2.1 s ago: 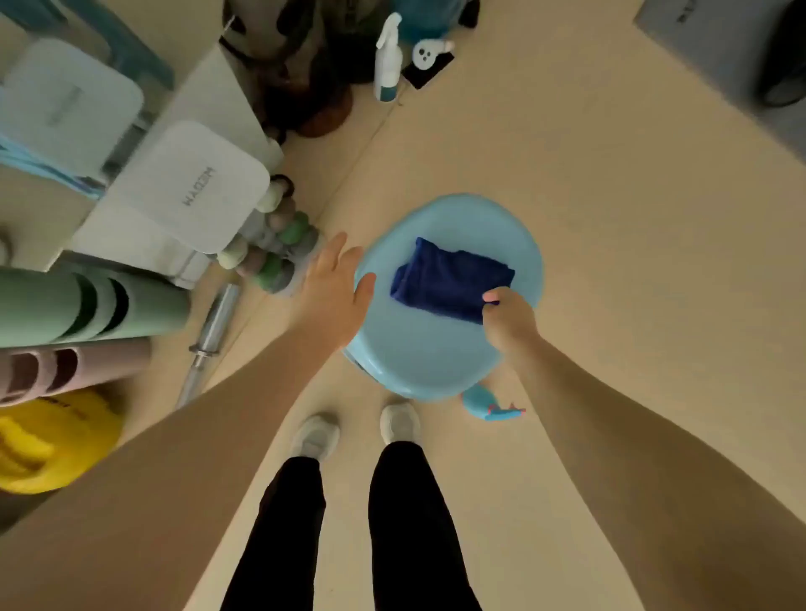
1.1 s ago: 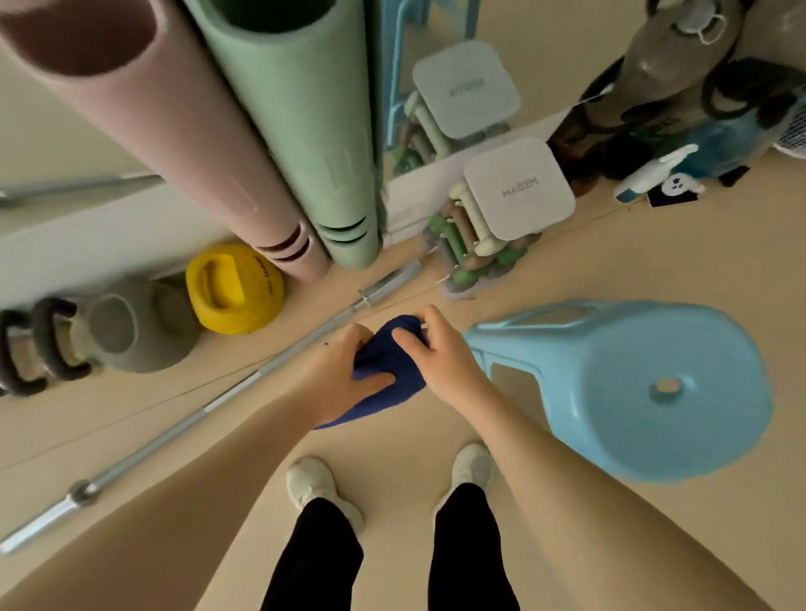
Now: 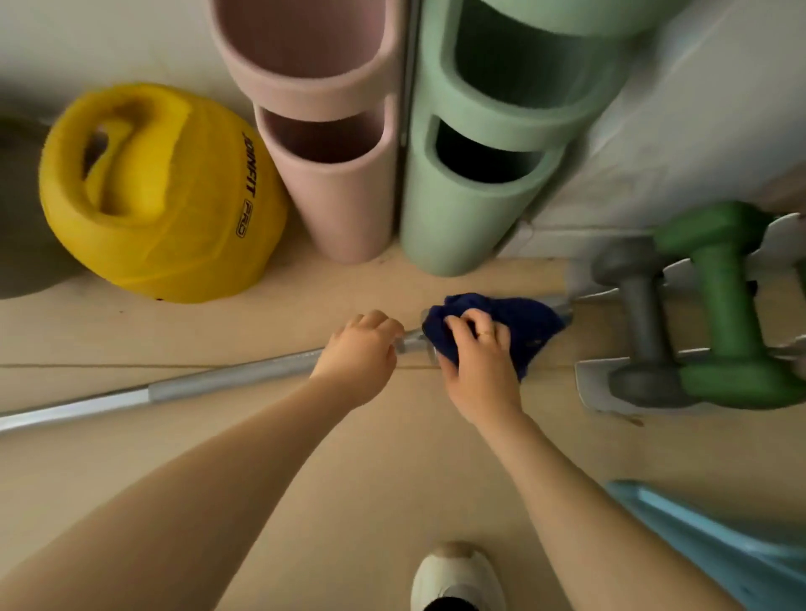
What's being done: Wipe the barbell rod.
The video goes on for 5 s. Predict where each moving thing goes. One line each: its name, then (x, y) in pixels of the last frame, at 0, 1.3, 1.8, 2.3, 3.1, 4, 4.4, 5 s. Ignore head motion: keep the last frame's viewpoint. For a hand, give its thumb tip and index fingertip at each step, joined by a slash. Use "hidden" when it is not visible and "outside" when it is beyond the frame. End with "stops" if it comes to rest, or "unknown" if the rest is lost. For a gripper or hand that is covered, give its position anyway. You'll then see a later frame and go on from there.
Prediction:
dark blue towel: (497, 328) (531, 325) (546, 327) (551, 315) (535, 331) (471, 317) (443, 320) (402, 330)
silver barbell rod: (69, 411) (68, 433) (64, 435) (77, 414) (80, 404) (74, 406) (76, 408) (97, 405)
left hand: (387, 341)/(399, 322) (425, 355)/(419, 332) (416, 382)/(412, 363) (418, 336)/(417, 328) (410, 358)/(408, 345) (407, 332)/(412, 327) (341, 344)/(336, 299) (267, 374)/(265, 345)
right hand: (448, 352)/(461, 325) (470, 325)/(479, 333) (505, 314)/(509, 324) (503, 316)/(514, 301) (547, 323)/(560, 332) (426, 320)/(426, 301) (403, 349)/(396, 338) (376, 367)/(371, 350)

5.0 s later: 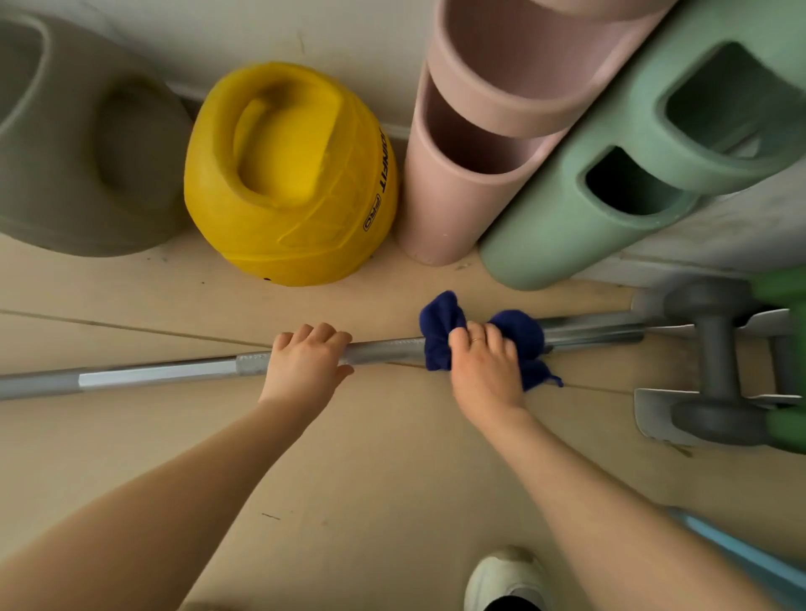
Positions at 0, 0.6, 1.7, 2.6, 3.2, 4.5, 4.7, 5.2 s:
dark blue towel: (485, 339) (417, 346) (389, 359) (332, 359) (258, 359) (488, 358) (513, 348) (508, 338)
left hand: (349, 365)/(347, 336) (350, 353)/(350, 333) (349, 365)/(347, 349) (224, 399)/(222, 377) (224, 398)/(218, 382) (371, 351)/(364, 330) (370, 354)/(364, 331) (369, 356)/(363, 337)
right hand: (455, 371)/(451, 354) (441, 344)/(432, 322) (387, 377)/(382, 340) (324, 367)/(313, 347) (261, 386)/(250, 348) (508, 341)/(496, 320) (524, 325)/(501, 308) (513, 340)/(502, 325)

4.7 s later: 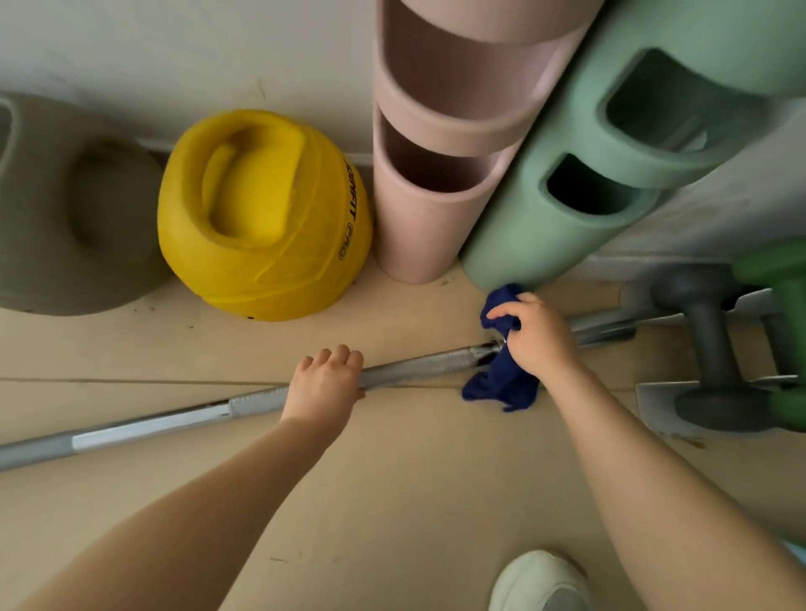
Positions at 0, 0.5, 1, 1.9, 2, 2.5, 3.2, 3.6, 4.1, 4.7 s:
dark blue towel: (506, 357) (500, 347) (461, 353) (481, 352) (423, 364) (304, 388) (292, 401) (295, 425) (331, 422) (402, 377)
silver barbell rod: (151, 425) (153, 428) (150, 430) (151, 421) (149, 421) (159, 421) (162, 422) (166, 435) (167, 443) (156, 426)
left hand: (364, 379)/(355, 356) (363, 381)/(356, 363) (362, 380)/(354, 362) (340, 371)/(352, 358) (348, 368)/(353, 348) (241, 413)/(240, 376) (227, 406)/(224, 375) (226, 446)/(229, 411) (217, 440)/(226, 424) (199, 429)/(219, 390)
right hand: (515, 332)/(489, 318) (506, 349)/(493, 335) (474, 389)/(456, 353) (466, 379)/(454, 337) (426, 391)/(400, 350) (318, 413)/(290, 379) (289, 394)/(287, 372) (294, 395)/(295, 386) (331, 396)/(319, 383) (411, 398)/(393, 356)

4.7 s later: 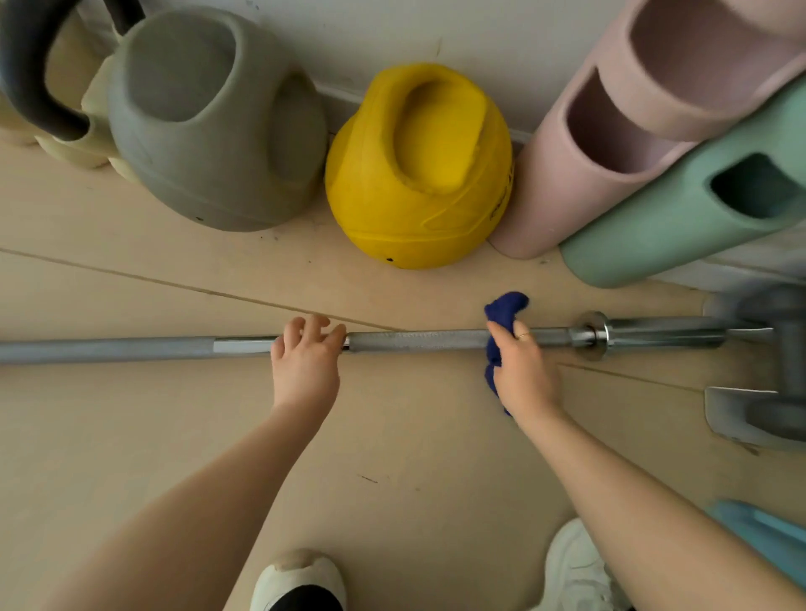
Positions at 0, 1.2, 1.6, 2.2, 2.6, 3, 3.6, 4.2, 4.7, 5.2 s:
dark blue towel: (501, 340) (442, 353) (428, 355) (358, 369) (349, 365) (364, 362) (389, 328) (325, 346) (268, 330) (321, 339)
silver barbell rod: (281, 344) (280, 327) (278, 330) (282, 334) (284, 331) (283, 333) (281, 334) (287, 334) stops
left hand: (316, 354)/(333, 323) (349, 342)/(368, 324) (338, 349)/(365, 323) (308, 334)/(341, 299) (290, 341)/(314, 305) (293, 352)/(316, 309) (245, 354)/(241, 296) (202, 377)/(216, 317) (211, 380)/(215, 328) (212, 378)/(213, 328)
right hand: (509, 360)/(494, 320) (441, 357)/(455, 344) (441, 352)/(438, 345) (385, 361)/(383, 349) (375, 352)/(359, 356) (366, 350)/(367, 353) (358, 337)/(347, 321) (293, 331)/(290, 317) (264, 343)/(247, 323) (331, 353)/(324, 323)

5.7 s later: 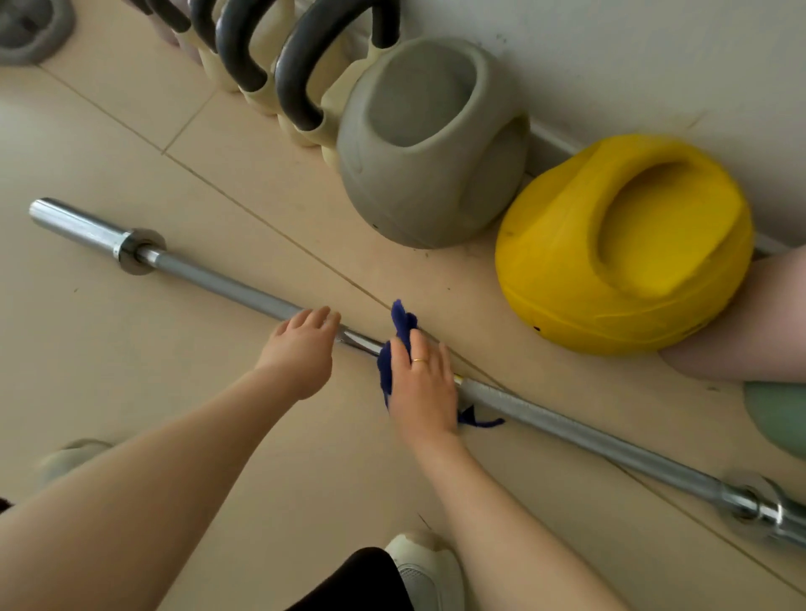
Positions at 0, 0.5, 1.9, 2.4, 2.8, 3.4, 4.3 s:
dark blue towel: (401, 359) (366, 345) (303, 321) (291, 323) (264, 331) (158, 290) (172, 290)
silver barbell rod: (398, 359) (405, 363) (391, 378) (361, 371) (337, 373) (268, 370) (233, 338)
left hand: (318, 341)/(337, 303) (330, 339)/(330, 319) (285, 330)/(300, 309) (227, 300)/(245, 285) (164, 281)/(178, 252) (130, 305)/(147, 248) (131, 264)/(137, 212)
right hand: (399, 390)/(405, 356) (351, 374)/(369, 346) (306, 331)/(317, 316) (287, 330)/(293, 315) (251, 322)/(257, 310) (156, 295)/(162, 279) (177, 283)/(188, 267)

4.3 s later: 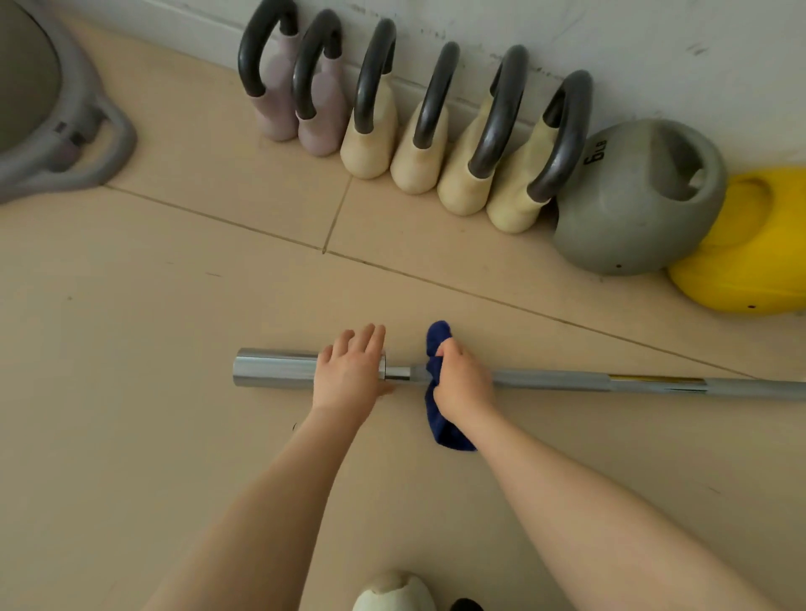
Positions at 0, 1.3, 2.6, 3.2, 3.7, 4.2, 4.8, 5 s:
dark blue towel: (441, 382) (507, 363) (617, 356) (591, 331) (558, 332) (495, 333) (420, 324) (462, 342)
silver barbell rod: (657, 384) (669, 347) (669, 340) (667, 338) (660, 339) (669, 336) (663, 342) (658, 337)
left hand: (391, 370)/(377, 316) (384, 336)/(398, 289) (509, 375)/(525, 319) (512, 374)/(532, 322) (507, 362)/(512, 320) (428, 330)/(437, 282) (381, 342)/(383, 312) (382, 339)/(384, 296)
right hand: (451, 371)/(443, 354) (531, 346)/(527, 320) (646, 346)/(637, 319) (584, 339)/(572, 314) (548, 329)/(533, 313) (480, 340)/(464, 319) (428, 326)/(422, 323) (455, 315)/(452, 308)

